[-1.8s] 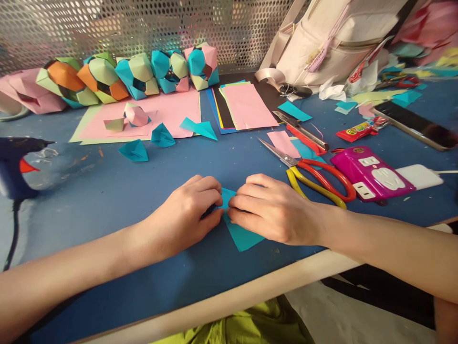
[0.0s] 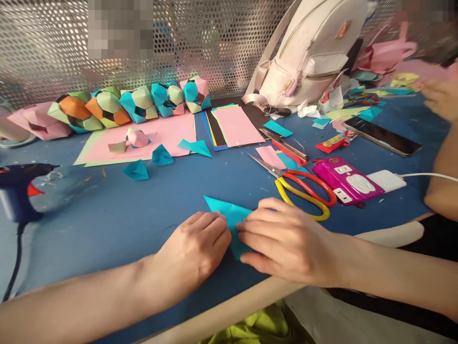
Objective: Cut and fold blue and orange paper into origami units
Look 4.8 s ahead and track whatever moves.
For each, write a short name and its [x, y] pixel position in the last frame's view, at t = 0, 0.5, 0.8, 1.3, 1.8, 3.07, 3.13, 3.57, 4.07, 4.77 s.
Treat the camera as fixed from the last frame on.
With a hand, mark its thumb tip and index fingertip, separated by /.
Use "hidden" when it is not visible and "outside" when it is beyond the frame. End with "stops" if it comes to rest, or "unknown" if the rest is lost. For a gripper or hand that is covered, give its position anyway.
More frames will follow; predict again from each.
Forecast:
folded blue paper: [232, 222] [237, 227] [241, 226] [237, 237] [234, 228] [236, 191] [229, 177] [205, 171] [205, 177] [204, 181]
scissors with red and yellow handles: [291, 182] [291, 182] [291, 182] [291, 182] [291, 182] [287, 184] [287, 183] [328, 208] [308, 242] [287, 232]
left hand: [225, 239]/[223, 246] [224, 235]/[220, 247] [223, 233]/[218, 248] [233, 225]/[232, 223] [230, 227]/[217, 206] [225, 199]/[218, 204] [220, 189]/[214, 193] [210, 180]/[203, 177] [204, 188]/[203, 180] [207, 189]/[206, 180]
right hand: [239, 248]/[239, 237] [253, 218]/[233, 211] [270, 225]/[257, 218] [241, 257]/[230, 222] [244, 251]/[239, 223] [300, 190]/[294, 185] [301, 188]/[295, 180] [308, 222]/[290, 183] [288, 245]/[272, 229] [269, 201]/[260, 218]

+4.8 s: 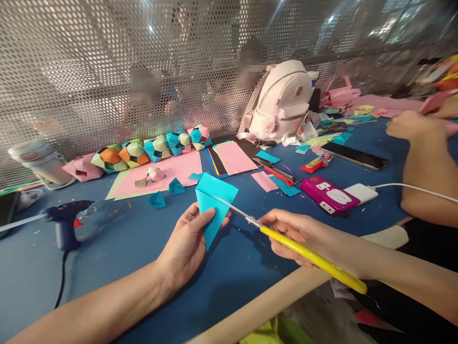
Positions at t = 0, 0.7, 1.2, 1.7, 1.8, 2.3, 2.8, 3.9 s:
folded blue paper: [214, 203] [215, 204] [216, 204] [216, 204] [216, 204] [218, 207] [219, 209] [222, 212]
scissors with red and yellow handles: [279, 237] [278, 237] [277, 237] [276, 237] [276, 237] [269, 236] [268, 236] [264, 234]
left hand: [217, 209]/[215, 202] [218, 210]/[216, 202] [217, 211]/[216, 204] [218, 211]/[217, 204] [217, 210]/[217, 204] [219, 213]/[219, 207] [223, 214]/[220, 207] [225, 218]/[225, 211]
right hand: [260, 212]/[259, 230] [262, 242]/[256, 233] [260, 238]/[258, 233] [258, 238]/[258, 235] [257, 240]/[257, 236] [250, 235]/[251, 232] [249, 242]/[251, 233] [245, 231]/[247, 232]

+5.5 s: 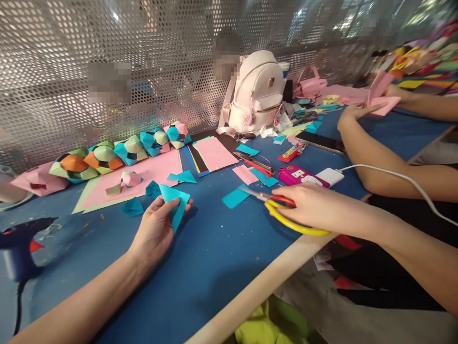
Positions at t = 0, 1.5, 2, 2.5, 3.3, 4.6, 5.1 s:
scissors with red and yellow handles: [278, 205] [280, 203] [262, 188] [262, 189] [264, 184] stops
blue rectangular paper strip: [235, 197] [256, 177] [257, 172] hidden hidden [231, 186] [231, 186]
left hand: [180, 200]/[177, 198] [190, 201]/[184, 200] [190, 201]/[185, 200] [190, 201]/[185, 198] [191, 200]/[186, 199] [185, 204]/[180, 197] [184, 205]/[183, 196]
right hand: [274, 205]/[274, 204] [277, 201]/[287, 206] [263, 186]/[266, 190] [260, 181]/[267, 183] [229, 175]/[224, 177] [186, 197]/[187, 195] [187, 205]/[188, 203]

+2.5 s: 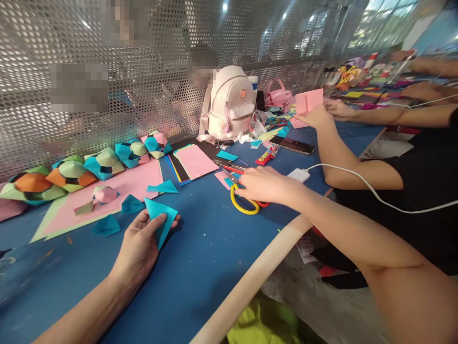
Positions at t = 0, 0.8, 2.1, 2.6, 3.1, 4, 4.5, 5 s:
folded blue paper: [162, 217] [163, 217] [157, 218] [159, 215] [163, 213] [164, 214] [164, 208] [171, 199]
left hand: [169, 212]/[164, 210] [170, 212]/[165, 211] [163, 216]/[159, 210] [163, 217]/[162, 208] [168, 216]/[163, 206] [177, 221]/[158, 202] [174, 229]/[157, 209] [163, 226]/[153, 206]
right hand: [238, 186]/[246, 187] [209, 183]/[205, 184] [164, 209]/[166, 207] [166, 217]/[168, 214] [174, 214]/[178, 219] [169, 211]/[174, 215] [164, 214]/[185, 211] [165, 202]/[186, 210]

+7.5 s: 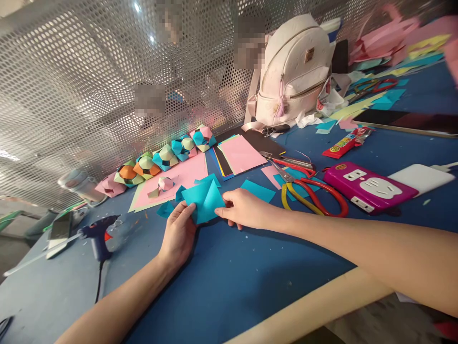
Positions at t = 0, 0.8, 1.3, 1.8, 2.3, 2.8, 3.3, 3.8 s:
folded blue paper: [203, 201] [215, 213] [218, 216] [218, 217] [229, 215] [240, 228] [240, 228] [237, 230]
blue rectangular paper strip: [258, 190] [259, 188] [259, 186] [267, 179] [276, 172] stops
left hand: [198, 203]/[196, 203] [207, 209]/[201, 205] [210, 212]/[205, 204] [210, 212]/[206, 205] [215, 217]/[210, 206] [220, 225]/[221, 208] [219, 218]/[221, 210] [215, 218]/[221, 222]
right hand: [216, 212]/[230, 212] [244, 196]/[249, 201] [260, 178]/[258, 185] [262, 177]/[257, 181] [239, 211]/[241, 207] [253, 212]/[252, 216] [249, 218]/[246, 229] [247, 226]/[246, 234]

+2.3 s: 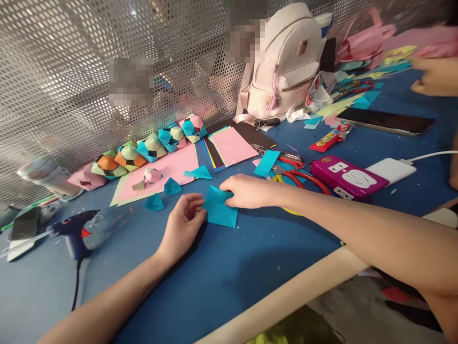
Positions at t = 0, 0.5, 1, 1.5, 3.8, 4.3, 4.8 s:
folded blue paper: [220, 206] [232, 219] [231, 219] [229, 221] stops
left hand: [207, 209]/[202, 198] [211, 217]/[213, 200] [210, 210]/[213, 202] [206, 210]/[213, 214] [212, 212]/[215, 212] [208, 210]/[213, 210] [208, 209]/[213, 211]
right hand: [231, 203]/[233, 198] [244, 203]/[244, 206] [240, 209]/[237, 220] [239, 217]/[238, 224] unknown

